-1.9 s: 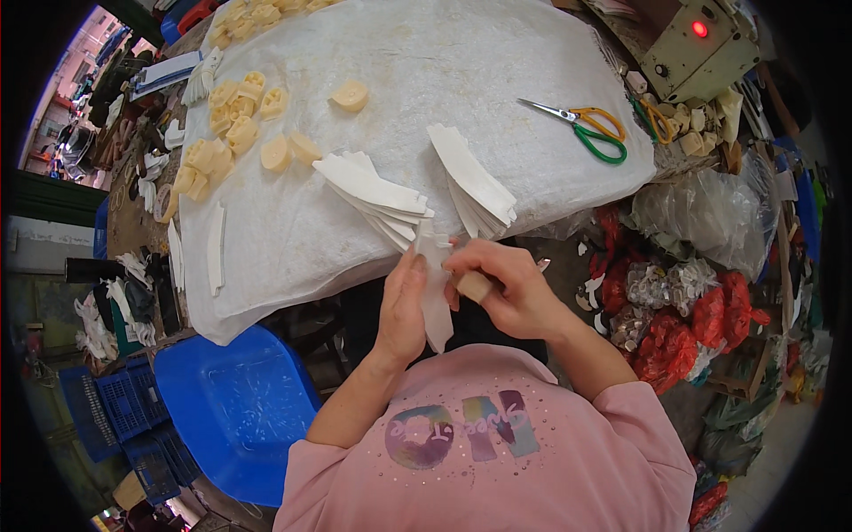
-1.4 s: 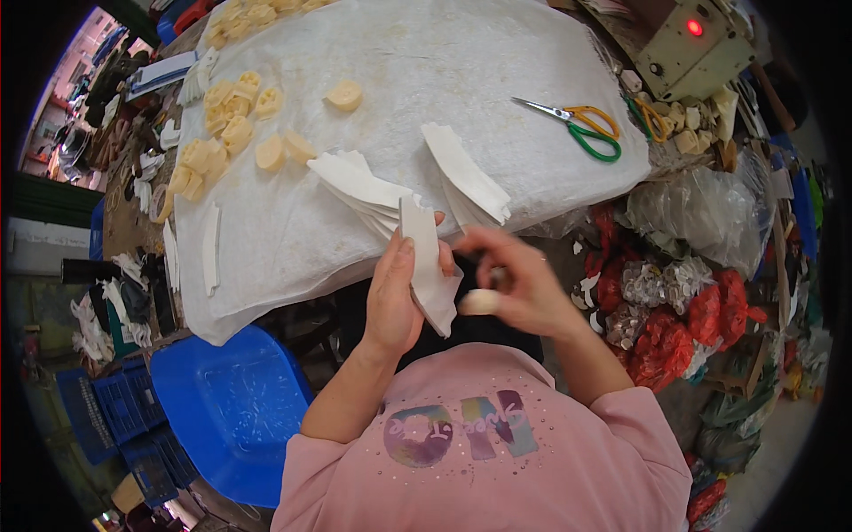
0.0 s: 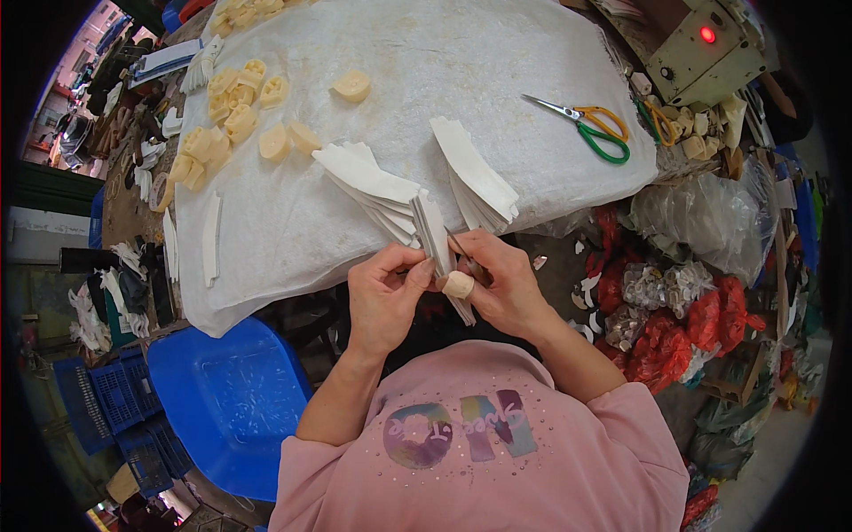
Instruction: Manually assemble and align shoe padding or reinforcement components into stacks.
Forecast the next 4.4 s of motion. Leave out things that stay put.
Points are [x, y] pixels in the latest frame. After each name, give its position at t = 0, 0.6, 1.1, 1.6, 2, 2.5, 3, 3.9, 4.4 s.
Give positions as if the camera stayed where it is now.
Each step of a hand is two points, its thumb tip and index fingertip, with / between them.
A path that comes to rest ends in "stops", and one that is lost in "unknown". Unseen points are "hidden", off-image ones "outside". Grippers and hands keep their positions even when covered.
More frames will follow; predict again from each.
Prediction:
stack of curved white shoe pieces: [473, 172] [473, 172] [473, 172] [473, 172] [473, 172] [473, 172] [473, 172] [467, 173] [415, 172]
small bundle of white shoe pieces: [441, 255] [444, 264] [448, 268] [448, 269] [447, 270] [446, 275] [537, 193] hidden hidden
thin metal pick: [457, 243] hidden hidden hidden hidden hidden hidden [482, 153] [421, 151]
left hand: [431, 264]/[433, 259] [440, 268]/[438, 263] [441, 273]/[441, 269] [439, 270]/[437, 269] [439, 272]/[436, 272] [440, 275]/[434, 278] [302, 162]/[296, 161] [381, 234]/[411, 193] [382, 227]/[411, 197]
right hand: [449, 274]/[445, 246] [449, 274]/[439, 253] [455, 275]/[443, 256] [455, 272]/[442, 254] [455, 275]/[444, 258] [455, 273]/[443, 263] [551, 159]/[548, 163] [481, 171]/[488, 145] [425, 172]/[436, 159]

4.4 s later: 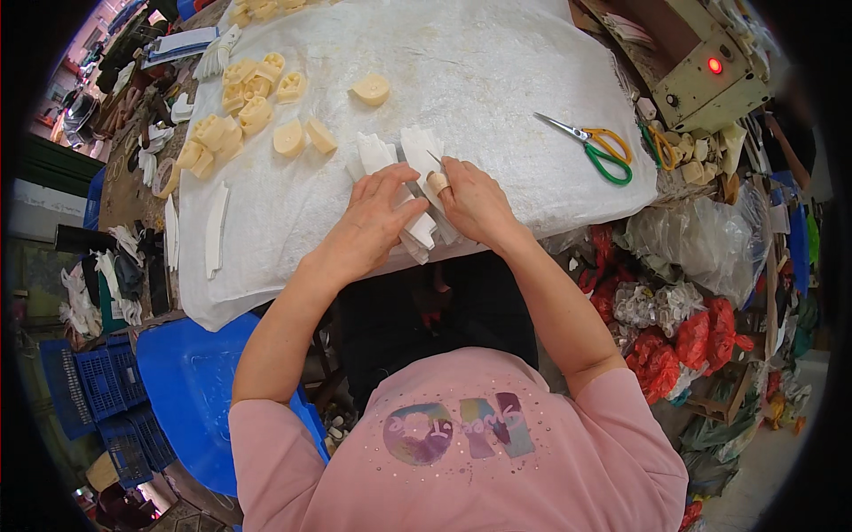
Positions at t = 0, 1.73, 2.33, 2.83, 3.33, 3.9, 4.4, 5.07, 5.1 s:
small bundle of white shoe pieces: hidden [359, 196] [374, 193] [363, 215] [433, 247] [447, 261] [401, 261] [403, 211] [401, 211]
thin metal pick: [435, 160] hidden [429, 192] [475, 182] [441, 242] [441, 237] hidden hidden hidden
translucent film strip: hidden hidden hidden hidden hidden [459, 221] [462, 313] [540, 303] [560, 292]
left hand: [393, 231]/[425, 203] [370, 197]/[375, 182] [387, 200]/[388, 181] [381, 224]/[377, 196] [432, 259]/[446, 249] [448, 264]/[458, 254] [371, 222]/[413, 213] [418, 221]/[420, 191] [415, 222]/[412, 187]
right hand: [438, 181]/[448, 169] [446, 265]/[417, 233] [453, 214]/[441, 192] [484, 212]/[475, 184] [479, 271]/[459, 246] [479, 258]/[461, 242] [514, 308]/[483, 290] [556, 293]/[557, 274] [571, 291]/[573, 272]

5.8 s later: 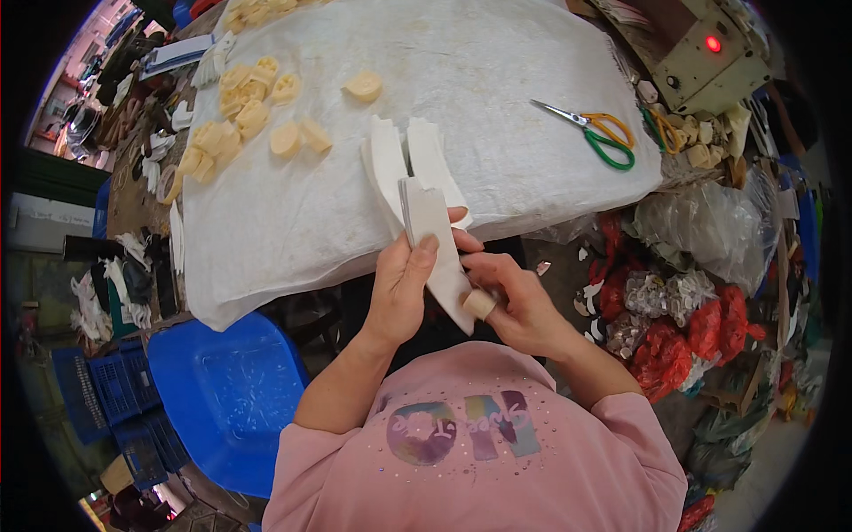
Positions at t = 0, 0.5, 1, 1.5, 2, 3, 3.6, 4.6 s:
small bundle of white shoe pieces: [437, 253] [448, 263] [435, 249] [422, 230] [451, 241] [469, 253] [469, 258] [467, 265]
thin metal pick: hidden [436, 233] [523, 245] [560, 255] [544, 250] [487, 231] [488, 232] [479, 237]
translucent film strip: hidden [460, 223] [471, 269] [534, 283] hidden hidden hidden hidden
left hand: [429, 235]/[454, 210] [455, 249]/[471, 236] [417, 218]/[450, 202] [413, 210]/[437, 181] [441, 226]/[462, 212] [467, 254]/[458, 253] [465, 262]/[458, 263] [463, 266]/[457, 265]
right hand: [469, 297]/[460, 262] [475, 264]/[460, 238] [533, 267]/[524, 232] [555, 286]/[556, 273] [546, 252]/[550, 227] [469, 268]/[466, 247] [476, 269]/[469, 258] [479, 267]/[471, 266]

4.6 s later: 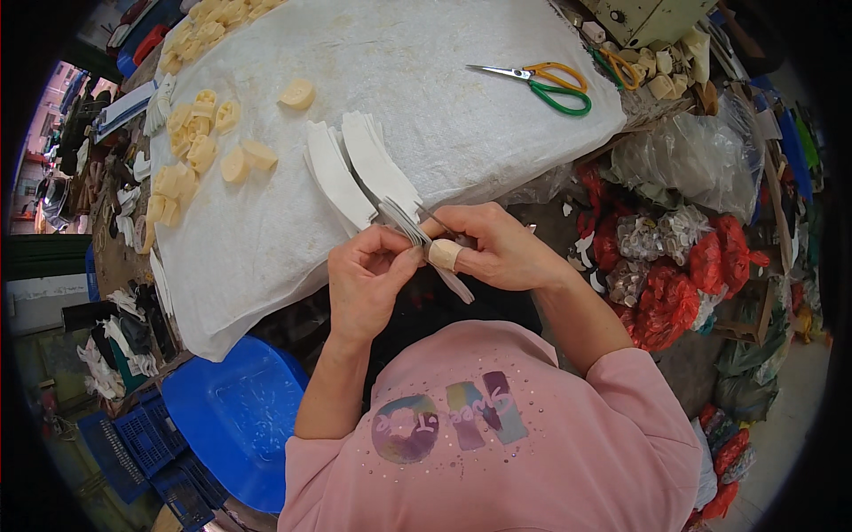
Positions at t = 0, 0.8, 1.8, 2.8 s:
stack of curved white shoe pieces: [334, 177] [334, 177] [345, 173] [455, 101]
stack of curved white shoe pieces: [377, 165] [377, 165] [375, 166] [509, 112]
small bundle of white shoe pieces: [425, 247] [473, 99] hidden hidden
thin metal pick: [431, 217] [497, 33] [395, 141] [537, 126]
left hand: [420, 249]/[415, 249] [257, 175]/[249, 167] [346, 188]/[327, 191] [457, 126]/[439, 107]
right hand: [436, 248]/[431, 248] [474, 68]/[457, 68] [395, 173]/[398, 153] [507, 134]/[508, 118]

